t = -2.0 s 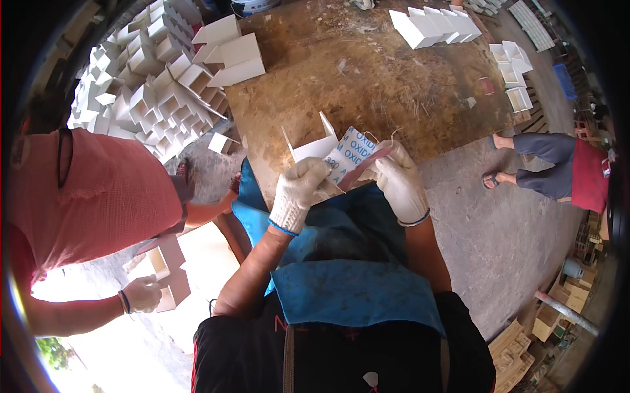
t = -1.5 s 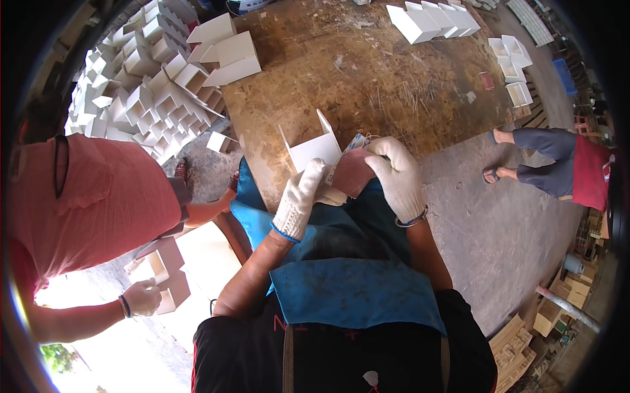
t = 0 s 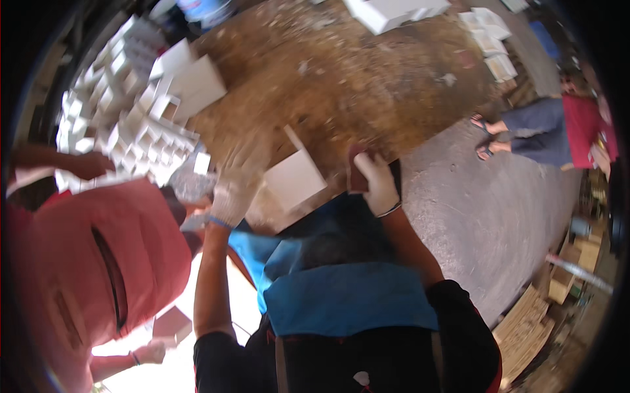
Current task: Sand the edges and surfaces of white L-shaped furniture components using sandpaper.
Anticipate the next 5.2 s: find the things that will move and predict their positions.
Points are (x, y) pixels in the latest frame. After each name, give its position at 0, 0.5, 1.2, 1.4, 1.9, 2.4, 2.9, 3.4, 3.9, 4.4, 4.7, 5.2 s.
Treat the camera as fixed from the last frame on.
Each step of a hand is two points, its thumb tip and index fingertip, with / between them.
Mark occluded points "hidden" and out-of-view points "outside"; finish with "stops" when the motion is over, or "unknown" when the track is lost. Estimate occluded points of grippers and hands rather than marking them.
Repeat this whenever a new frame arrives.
reddish-brown sandpaper: (356, 171) (414, 142) (418, 157) (408, 152) (348, 161) (365, 174) (359, 186) (355, 185) (351, 173) (343, 172) stops
white house-shaped wooden box: (294, 177) (411, 122) (464, 83) stops
white house-shaped wooden box: (198, 86) (198, 86) (198, 86) (198, 86) (199, 91) (311, 141) (314, 157) (311, 156) (307, 159) (304, 153) (307, 151) (309, 149)
left hand: (253, 178)/(257, 166) (375, 131)/(378, 122) (450, 89)/(453, 83) (429, 90)/(434, 65) (197, 121)/(179, 107) (288, 173)/(286, 160) (309, 193)/(308, 186) (305, 193)/(303, 184) (304, 192)/(304, 186) (315, 183)/(311, 168) (319, 180)/(312, 166) (319, 172)/(311, 165)
right hand: (361, 156)/(355, 150) (411, 145)/(414, 134) (430, 151)/(427, 146) (414, 141)/(412, 138) (350, 148)/(349, 143) (373, 159)/(369, 153) (367, 172)/(362, 165) (363, 171)/(359, 162) (351, 158)/(344, 151) (342, 155)/(338, 150) (342, 157)/(338, 152) (344, 158)/(338, 155)

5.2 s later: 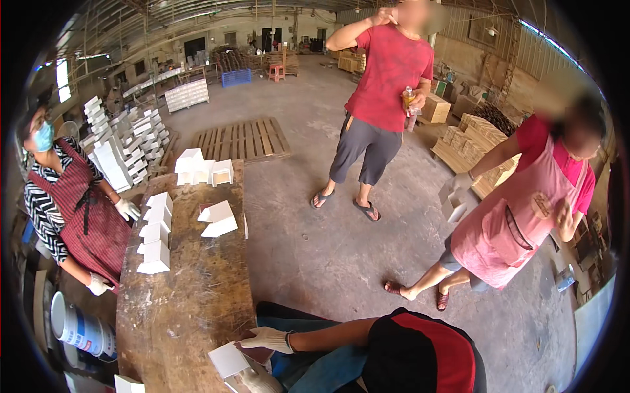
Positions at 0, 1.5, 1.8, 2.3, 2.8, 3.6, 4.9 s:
reddish-brown sandpaper: (255, 349) (259, 347) (259, 344) (256, 329) (244, 340) (251, 348) (245, 344)
left hand: (250, 363)/(245, 365) (254, 363)/(251, 364) (259, 366)/(254, 365) (264, 360)/(259, 359) (268, 367)/(263, 363) (268, 364)/(263, 363) (266, 361)/(261, 362)
right hand: (240, 345)/(241, 346) (246, 341)/(244, 342) (245, 339)/(243, 339) (246, 324)/(243, 323) (235, 338)/(237, 335) (241, 347)/(244, 344) (234, 338)/(236, 336)

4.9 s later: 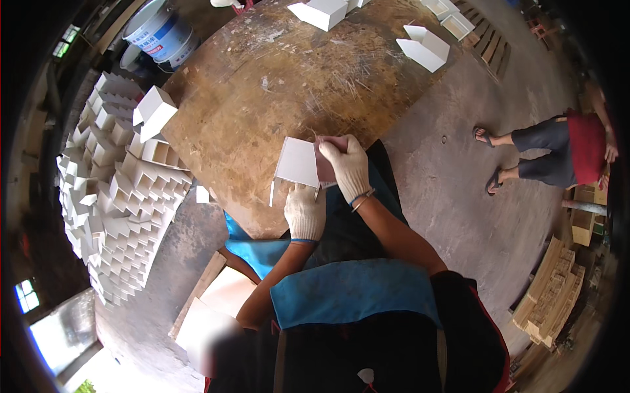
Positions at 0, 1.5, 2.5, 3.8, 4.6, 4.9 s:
reddish-brown sandpaper: (327, 159) (308, 168) (320, 148) (317, 144) (330, 156) (335, 161)
white house-shaped wooden box: (298, 164) (276, 171) (279, 164) (269, 169) (291, 179) (285, 192)
left hand: (321, 190)/(315, 185) (295, 191)/(290, 183) (292, 181)/(288, 172) (243, 191)/(247, 172) (256, 197)/(263, 193) (264, 194)/(261, 192)
right hand: (326, 145)/(328, 145) (303, 161)/(313, 162) (312, 152)/(319, 147) (311, 148)/(316, 144) (318, 154)/(328, 150) (329, 144)/(334, 143)

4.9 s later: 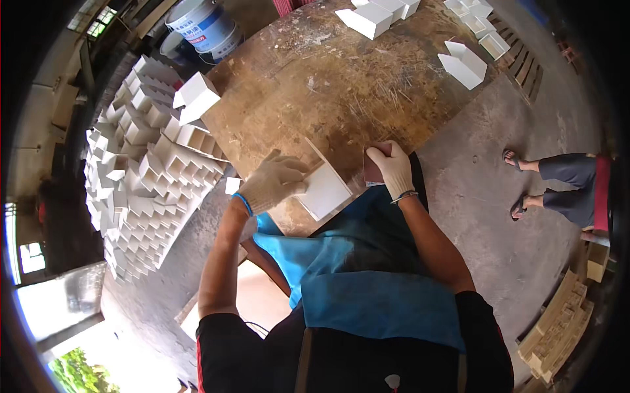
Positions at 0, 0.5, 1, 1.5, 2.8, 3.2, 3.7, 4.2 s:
reddish-brown sandpaper: (374, 165) (367, 186) (358, 193) (346, 177) (376, 190) (378, 155) (369, 175) (358, 202)
white house-shaped wooden box: (323, 189) (327, 181) (325, 185) (326, 185) (324, 179) (340, 173) (336, 174) (335, 169)
left hand: (302, 187)/(298, 186) (304, 162)/(307, 158) (307, 164)/(310, 163) (307, 164)/(311, 163) (294, 179)/(297, 167) (346, 205)/(336, 195) (350, 206)/(348, 195) (347, 202)/(345, 193)
right hand: (371, 148)/(375, 148) (363, 172)/(361, 168) (346, 180)/(348, 177) (337, 166)/(338, 163) (367, 175)/(364, 174) (377, 137)/(373, 132) (360, 163)/(366, 162) (351, 183)/(360, 182)

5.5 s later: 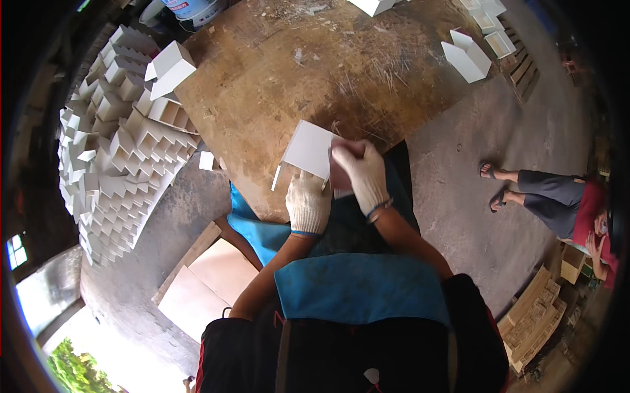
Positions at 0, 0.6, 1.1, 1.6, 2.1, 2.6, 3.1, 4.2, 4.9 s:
reddish-brown sandpaper: (342, 166) (360, 130) (367, 143) (360, 145) (359, 156) (362, 155) (367, 166) (382, 132) (373, 137)
white house-shaped wooden box: (309, 150) (315, 148) (314, 147) (315, 150) (314, 150) (316, 150) (330, 147) (329, 144) (316, 147)
right hand: (336, 151)/(342, 151) (357, 115)/(356, 112) (359, 129)/(364, 125) (350, 133)/(357, 125) (349, 144)/(357, 133) (348, 149)/(356, 140) (352, 149)/(358, 141) (374, 117)/(380, 114) (361, 135)/(368, 131)

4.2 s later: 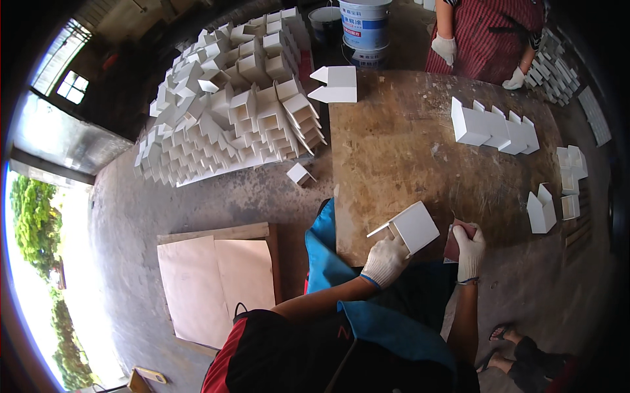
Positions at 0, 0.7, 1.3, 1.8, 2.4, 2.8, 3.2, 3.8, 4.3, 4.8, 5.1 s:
reddish-brown sandpaper: (456, 241) (446, 241) (428, 233) (429, 231) (429, 228) (430, 229) (427, 227) (429, 228) stops
white house-shaped wooden box: (413, 228) (404, 225) (395, 222) (390, 217) (390, 213) (392, 214) (391, 211) (393, 213) (394, 218) stops
right hand: (457, 227)/(461, 227) (438, 235)/(444, 235) (423, 232)/(431, 230) (420, 230)/(427, 230) (421, 227)/(428, 228) (422, 228)/(429, 229) (421, 226)/(427, 227) (422, 227)/(428, 228) stops

